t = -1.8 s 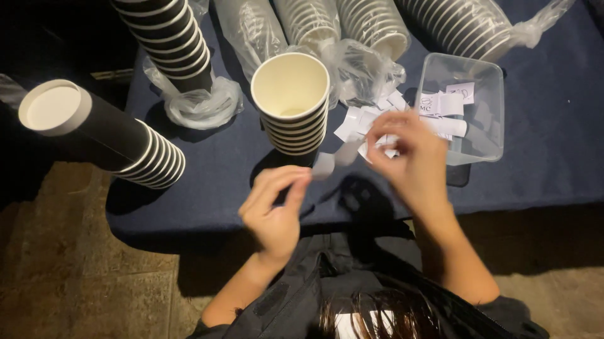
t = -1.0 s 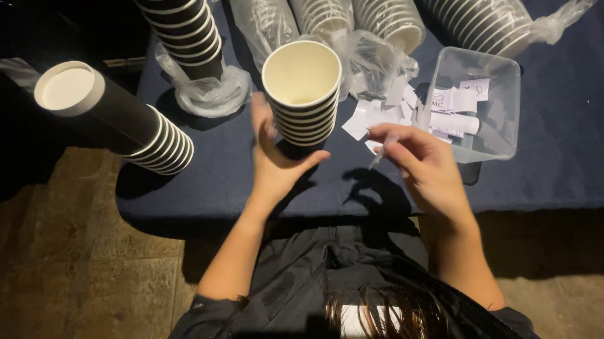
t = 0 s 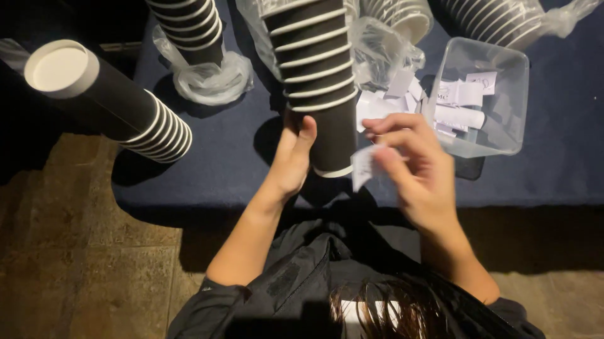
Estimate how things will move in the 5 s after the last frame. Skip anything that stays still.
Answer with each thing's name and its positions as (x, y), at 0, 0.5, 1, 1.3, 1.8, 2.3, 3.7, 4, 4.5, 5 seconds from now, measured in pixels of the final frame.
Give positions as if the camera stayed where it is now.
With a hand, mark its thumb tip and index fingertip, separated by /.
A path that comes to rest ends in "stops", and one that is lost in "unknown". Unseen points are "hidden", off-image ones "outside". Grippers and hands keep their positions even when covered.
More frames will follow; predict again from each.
stack of black paper cups: (318, 80) (328, 88) (335, 95) (339, 89) (389, 94) (478, 67) (316, 81) stops
white MC logo sticker: (364, 166) (348, 146) (347, 159) (353, 150) (368, 173) (336, 190) hidden hidden hidden hidden
white MC logo sticker: hidden hidden hidden hidden hidden hidden hidden (405, 134) (375, 146) (358, 135)
black paper cup: (328, 139) (335, 142) (344, 157) (347, 152) (358, 162) (339, 175) (317, 55) stops
left hand: (308, 120)/(308, 88) (319, 123)/(299, 90) (320, 142)/(327, 111) (348, 145)/(319, 106) (379, 190)/(319, 88) (350, 210)/(346, 138) (341, 114)/(268, 55) (374, 156)/(381, 143) (355, 166)/(367, 161) (357, 162)/(369, 162)
right hand: (379, 148)/(373, 153) (362, 131)/(367, 138) (372, 127)/(398, 98) (357, 146)/(391, 89) (373, 156)/(402, 77) (461, 123)/(508, 61) (477, 118)/(455, 109) (414, 139)/(413, 129) (396, 144)/(394, 126) (368, 162)/(372, 152)

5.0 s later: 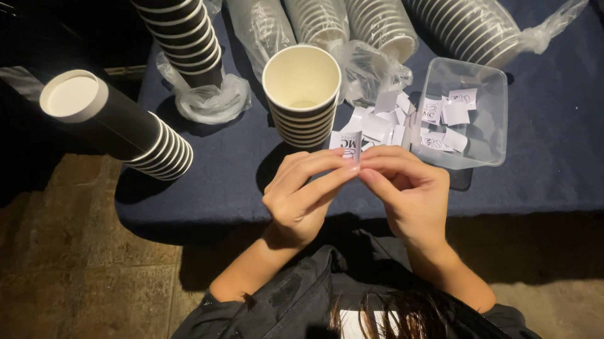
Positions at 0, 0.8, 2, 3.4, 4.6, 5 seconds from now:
stack of black paper cups: (303, 102) (303, 102) (303, 102) (289, 90) (319, 91) (316, 87)
white MC logo sticker: (346, 148) (344, 148) (342, 159) (337, 178) (342, 158) (336, 143)
black paper cup: hidden hidden hidden (316, 144) (336, 156) (331, 147)
left hand: (345, 173)/(356, 172) (338, 172)/(358, 175) (341, 181)/(361, 181) (334, 133)/(294, 110) (309, 147)/(333, 115) (302, 135)/(336, 131)
right hand: (358, 173)/(362, 163) (360, 175)/(363, 167) (359, 182)/(361, 179) (343, 162)/(343, 166) (363, 129)/(380, 98) (350, 152)/(370, 98)

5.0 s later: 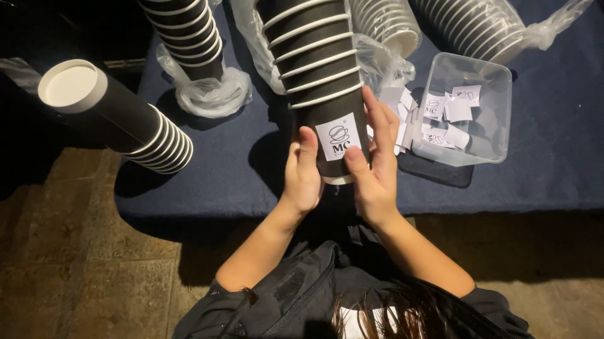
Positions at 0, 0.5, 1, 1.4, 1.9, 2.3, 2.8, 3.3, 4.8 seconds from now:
stack of black paper cups: (318, 80) (324, 84) (388, 95) (354, 112) (322, 112) (321, 106) stops
white MC logo sticker: (338, 137) (340, 149) (336, 186) (250, 81) hidden hidden hidden hidden hidden
black paper cup: (333, 141) (333, 148) (334, 176) (227, 52) (322, 97) (322, 85) stops
left hand: (303, 129)/(337, 126) (355, 160)/(319, 101) (350, 201)/(342, 138) (273, 89)/(224, 49) (351, 163)/(284, 67) (346, 147)/(278, 100) (348, 167)/(350, 154) (360, 177)/(378, 159) (368, 174)/(379, 157)
right hand: (351, 146)/(372, 92) (371, 151)/(377, 96) (355, 139)/(381, 86) (332, 154)/(355, 76) (448, 96)/(441, 77) (443, 109)/(448, 100) (446, 102)/(445, 90) (388, 162)/(399, 148) (379, 171)/(383, 167)

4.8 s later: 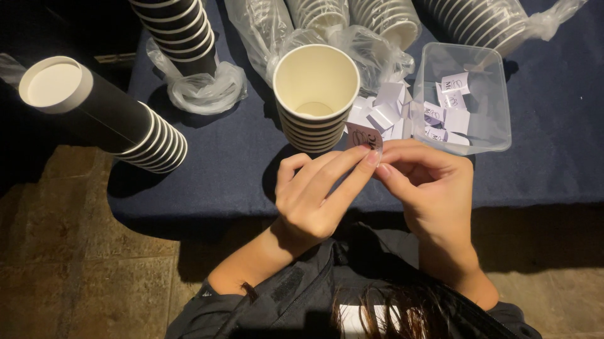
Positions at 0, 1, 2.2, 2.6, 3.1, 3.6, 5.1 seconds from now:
stack of black paper cups: (315, 102) (315, 102) (319, 81) (321, 80) (331, 91) (328, 91) (413, 89)
white MC logo sticker: (364, 140) (359, 176) (368, 141) (344, 144) (347, 157) (349, 156) (344, 198)
black paper cup: hidden hidden (328, 140) (330, 140) (340, 157) (340, 158) (339, 182)
left hand: (363, 173)/(375, 155) (348, 200)/(356, 194) (335, 127)/(312, 103) (309, 123)/(314, 101) (318, 150)/(342, 131) (305, 141)/(332, 126) (338, 213)/(345, 164)
right hand: (375, 168)/(379, 163) (407, 113)/(400, 111) (374, 137)/(398, 123) (354, 137)/(396, 120) (349, 133)/(386, 112) (319, 154)/(379, 111) (390, 127)/(378, 91)

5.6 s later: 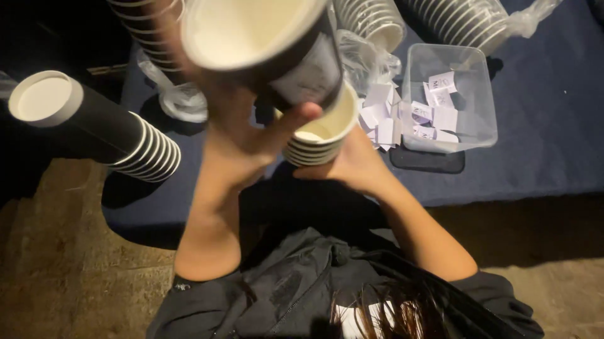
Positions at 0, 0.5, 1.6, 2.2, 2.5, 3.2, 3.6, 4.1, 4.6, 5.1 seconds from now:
stack of black paper cups: (318, 132) (299, 101) (300, 103) (300, 103) (300, 103) (300, 103) (300, 103) (300, 103) (291, 95) (315, 93)
white MC logo sticker: hidden hidden (343, 145) (344, 149) (342, 150) (335, 149) (301, 156) (385, 151) (360, 190) (335, 158)
black paper cup: (269, 47) (299, 83) (299, 83) (299, 83) (299, 83) (299, 83) (299, 83) (299, 83) hidden hidden
black paper cup: hidden hidden hidden hidden hidden hidden hidden hidden (312, 161) (322, 150)
left hand: (317, 109)/(279, 30) (331, 140)/(252, 80) (338, 178)/(350, 166) (334, 185)/(350, 172) (333, 186)/(348, 173) (338, 172)/(338, 174) (306, 175)/(307, 184) (334, 161)/(257, 109) (314, 150)/(325, 115) (300, 124)/(296, 105)
right hand: (296, 174)/(312, 98) (424, 118)/(422, 111) (356, 173)/(357, 169) (356, 179)/(357, 172) (357, 180)/(356, 173) (356, 165)/(356, 165) (398, 99)/(388, 88) (381, 143)/(385, 142) (364, 183)/(367, 140) (336, 155)/(375, 126)

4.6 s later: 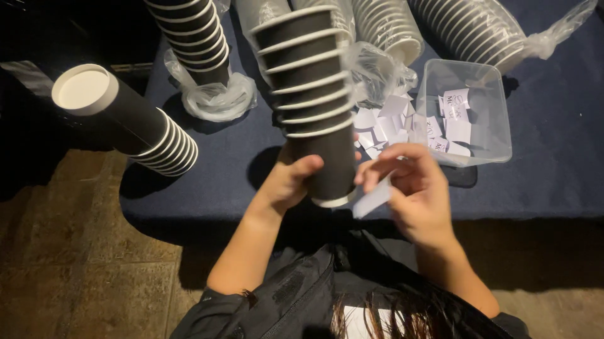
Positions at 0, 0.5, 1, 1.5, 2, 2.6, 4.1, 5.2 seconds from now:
stack of black paper cups: (313, 104) (335, 102) (325, 99) (328, 103) (316, 98) (384, 121) (330, 108) (330, 108)
white MC logo sticker: (373, 199) (350, 167) (345, 161) (351, 165) (331, 161) (342, 195) hidden hidden
black paper cup: (327, 168) (336, 158) (333, 161) (344, 167) (332, 163) (340, 188) (331, 89) (331, 89)
left hand: (330, 157)/(341, 124) (317, 131)/(313, 113) (310, 140)/(306, 116) (308, 150)/(321, 127) (301, 140)/(308, 131) (358, 210)/(343, 118) (331, 178)/(323, 169) (377, 171)/(384, 158)
right hand: (377, 192)/(383, 151) (351, 163)/(390, 137) (344, 154)/(394, 144) (344, 155)/(382, 128) (382, 153)/(370, 127) (338, 168)/(360, 103) (440, 117)/(455, 117) (392, 164)/(403, 147)

